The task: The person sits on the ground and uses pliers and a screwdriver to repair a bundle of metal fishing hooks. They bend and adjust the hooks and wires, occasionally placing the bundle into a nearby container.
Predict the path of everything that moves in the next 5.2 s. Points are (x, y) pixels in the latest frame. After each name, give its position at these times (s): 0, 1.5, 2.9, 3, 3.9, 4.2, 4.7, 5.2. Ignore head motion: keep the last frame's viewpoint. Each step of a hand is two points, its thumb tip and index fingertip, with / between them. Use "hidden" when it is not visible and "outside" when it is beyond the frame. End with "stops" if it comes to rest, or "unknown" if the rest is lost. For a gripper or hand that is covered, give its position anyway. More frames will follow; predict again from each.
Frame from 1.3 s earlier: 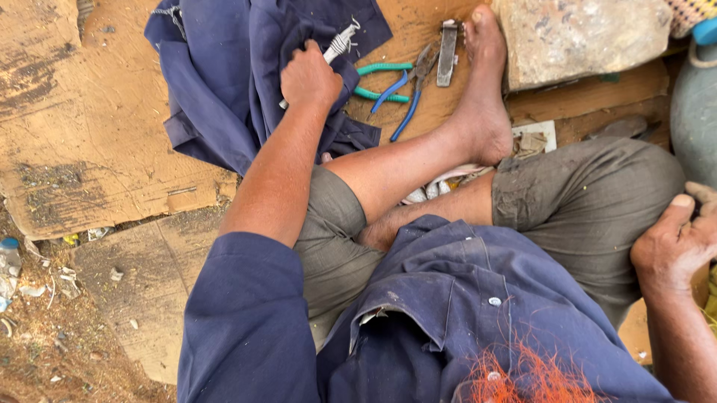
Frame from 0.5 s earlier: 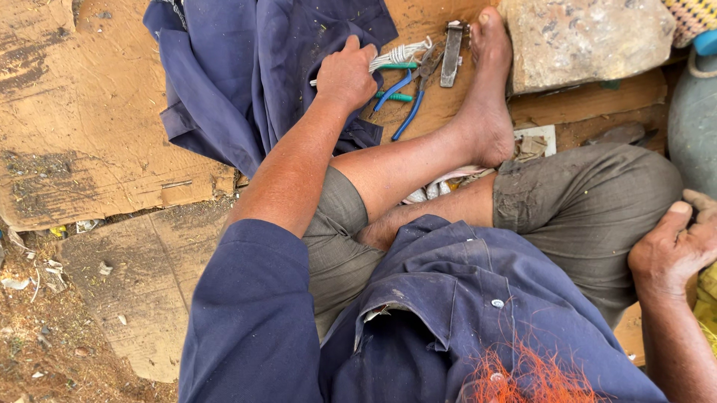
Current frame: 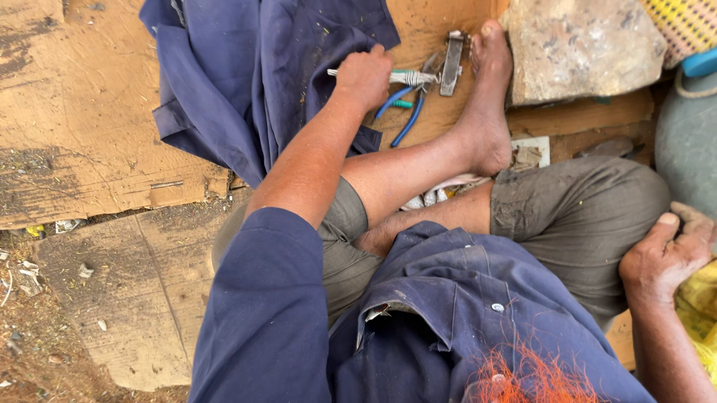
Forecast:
wire-wrapped bundle of metal hooks: (392, 76) (443, 120) (476, 165) (477, 164) (511, 172) (513, 175) (529, 177) (524, 174)
green-handled pliers: (403, 92) (481, 210) (546, 225) (555, 222) (572, 239) (571, 240) (574, 233) (573, 221)
left hand: (378, 86)/(381, 68) (468, 146)/(460, 163) (464, 152)/(516, 165) (464, 150)/(513, 161) (496, 179)/(496, 192) (500, 186)/(491, 194) (509, 191)/(506, 191) (502, 187)/(498, 190)
right hand: (670, 226)/(670, 216) (515, 220)/(528, 197) (526, 256)/(525, 239) (533, 251)/(528, 238) (568, 283)/(549, 266) (573, 280)/(551, 270) (560, 266)/(552, 257) (547, 263)/(552, 239)

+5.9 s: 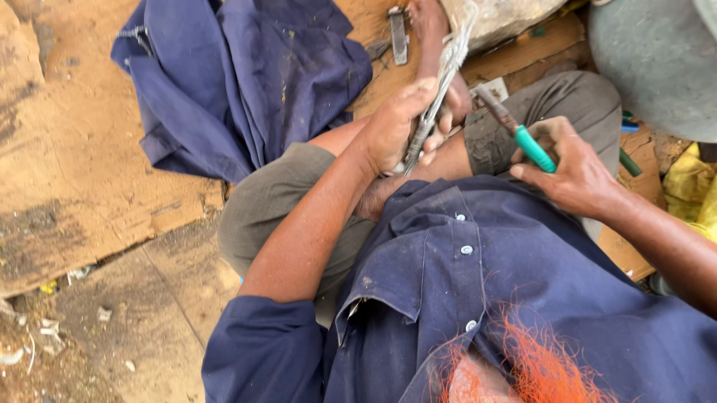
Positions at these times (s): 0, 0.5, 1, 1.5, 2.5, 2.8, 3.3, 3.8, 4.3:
wire-wrapped bundle of metal hooks: (440, 90) (420, 88) (435, 84) (442, 91) (446, 88) (448, 90) (446, 96) (444, 101) (410, 71)
green-handled pliers: (519, 132) (502, 157) (517, 144) (519, 143) (505, 144) (506, 144) (517, 123) (507, 118) (571, 167)
left hand: (430, 83)/(450, 103) (418, 72)/(444, 84) (426, 78)/(456, 86) (437, 93)/(461, 91) (440, 111)/(434, 96) (441, 110)/(433, 94) (437, 117)/(430, 108) (435, 122)/(427, 119) (411, 97)/(408, 93)
right hand: (517, 170)/(532, 136) (500, 193)/(504, 168) (507, 180)/(512, 160) (510, 177)/(510, 156) (500, 180)/(500, 165) (501, 180)/(502, 164) (508, 162)/(518, 131) (508, 159)/(517, 127) (562, 208)/(578, 175)

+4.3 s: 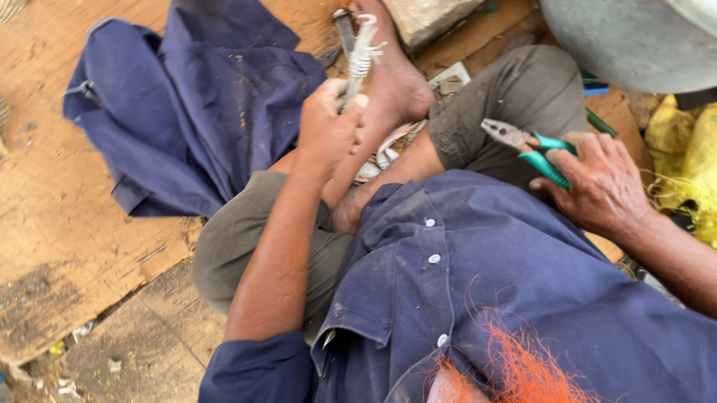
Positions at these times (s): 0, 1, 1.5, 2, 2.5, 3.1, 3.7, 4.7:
wire-wrapped bundle of metal hooks: (357, 73) (339, 125) (337, 118) (336, 122) (381, 133) (388, 143) (388, 151) (390, 157)
green-handled pliers: (534, 147) (502, 144) stops
blue-handled screwdriver: hidden hidden (560, 131) (588, 146) (478, 134) (464, 143) (463, 151) (461, 150)
left hand: (363, 100)/(361, 95) (340, 115)/(346, 122) (340, 114)/(347, 120) (335, 127)/(338, 142) (371, 142)/(365, 148) (386, 150)/(375, 154) (383, 161)/(375, 161) (386, 165)/(383, 161)
right hand: (533, 188)/(545, 152) (570, 128)/(570, 107) (565, 148)/(573, 132) (583, 158)/(587, 150) (477, 154)/(477, 131) (466, 159)/(464, 138) (463, 165)/(460, 148) (462, 165)/(464, 152)

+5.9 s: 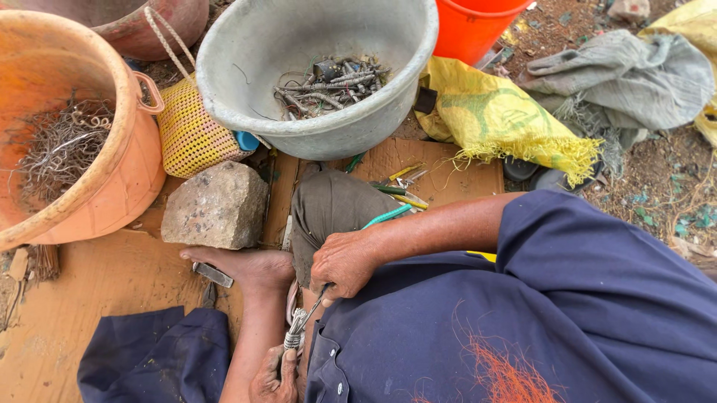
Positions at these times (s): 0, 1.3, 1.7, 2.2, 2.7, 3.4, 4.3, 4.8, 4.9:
wire-wrapped bundle of metal hooks: (294, 338) (289, 349) (285, 325) (280, 318) (280, 326) (270, 298) (269, 321) (248, 318) (238, 318)
blue-handled screwdriver: (323, 292) (314, 312) hidden hidden hidden (297, 266) (304, 264) (280, 299) (276, 301)
left hand: (202, 247)/(197, 230) (213, 248)/(195, 239) (230, 240)/(232, 238) (262, 236)/(264, 243) (262, 240)/(269, 247) (266, 316)/(276, 323) (270, 332)/(272, 327) (252, 328)/(253, 336) (245, 329)/(244, 336)
right hand: (332, 304)/(327, 295) (322, 321)/(314, 316) (322, 315)/(313, 310) (320, 314)/(309, 312) (322, 313)/(310, 310) (307, 270)/(297, 266) (306, 261)/(302, 264) (281, 308)/(277, 296) (279, 311)/(278, 301)

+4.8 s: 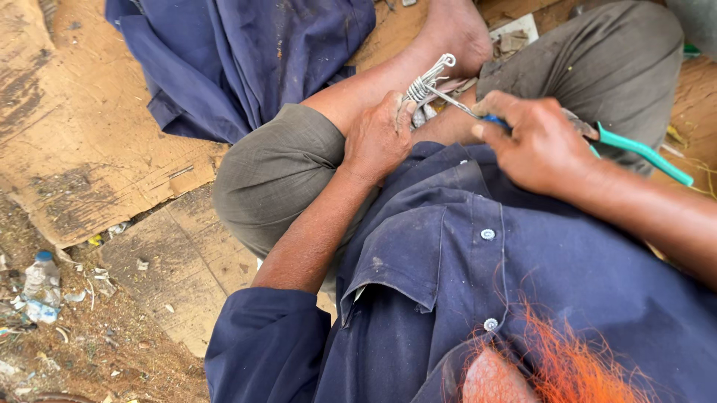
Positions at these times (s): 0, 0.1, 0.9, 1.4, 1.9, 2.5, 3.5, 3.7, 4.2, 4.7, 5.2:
wire-wrapped bundle of metal hooks: (418, 91) (414, 81) (420, 72) (417, 85) (422, 88) (422, 84) (423, 83) (420, 82) (418, 84) (416, 80) (419, 97)
blue-handled screwdriver: (482, 118) (475, 114) (520, 109) (513, 115) (513, 115) (511, 111) (511, 116) (509, 116) (500, 115) (496, 97) (715, 75)
left hand: (413, 104)/(401, 109) (410, 97)/(398, 100) (411, 103)/(412, 86) (422, 112)/(412, 95) (422, 115)/(416, 95) (420, 113)/(415, 95) (426, 112)/(412, 99) (423, 108)/(413, 100) (418, 105)/(417, 109) (420, 96)/(420, 103) (425, 92)/(434, 91)
right hand: (475, 126)/(481, 112) (468, 126)/(474, 115) (523, 126)/(519, 99) (512, 129)/(509, 102) (511, 126)/(510, 101) (510, 121)/(510, 100) (521, 116)/(507, 111) (518, 115)/(504, 110) (508, 114)/(493, 111) (499, 103)/(491, 95) (706, 88)/outside

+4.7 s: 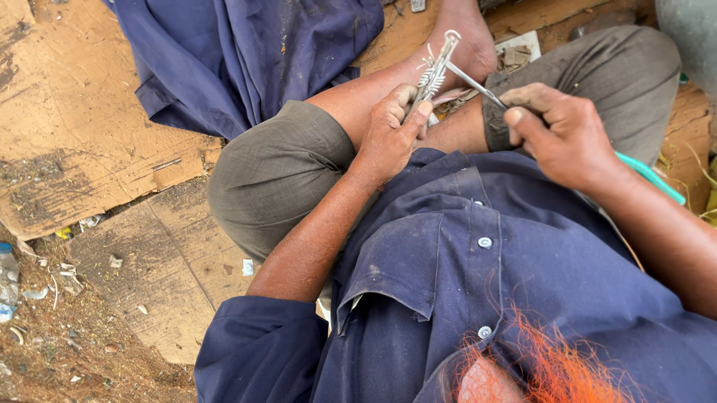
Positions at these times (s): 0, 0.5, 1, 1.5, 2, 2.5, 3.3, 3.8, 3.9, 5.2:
wire-wrapped bundle of metal hooks: (429, 86) (432, 103) (455, 109) (460, 105) (469, 99) (469, 101) (467, 103) (469, 109) (470, 102) (455, 76)
green-handled pliers: (639, 170) (639, 170) (608, 149) (599, 152) (592, 117) (576, 114) (545, 118) (542, 128) (540, 125) (530, 94)
blue-handled screwdriver: (506, 109) (701, 106) hidden hidden hidden hidden hidden hidden hidden hidden
left hand: (432, 102)/(431, 109) (438, 99)/(447, 98) (454, 110)/(468, 109) (460, 115)/(473, 102) (462, 119)/(474, 104) (458, 127)/(469, 108) (457, 125)/(455, 102) (460, 129)/(455, 112) (460, 131)/(454, 116) (451, 103)/(452, 100)
right hand: (509, 115)/(501, 106) (693, 117)/(706, 110) (598, 203)/(611, 170) (604, 192)/(611, 181) (562, 167)/(561, 150) (549, 161)/(551, 145) (526, 170)/(542, 166) (529, 175)/(546, 167) (532, 174)/(549, 161) (561, 136)/(570, 115)

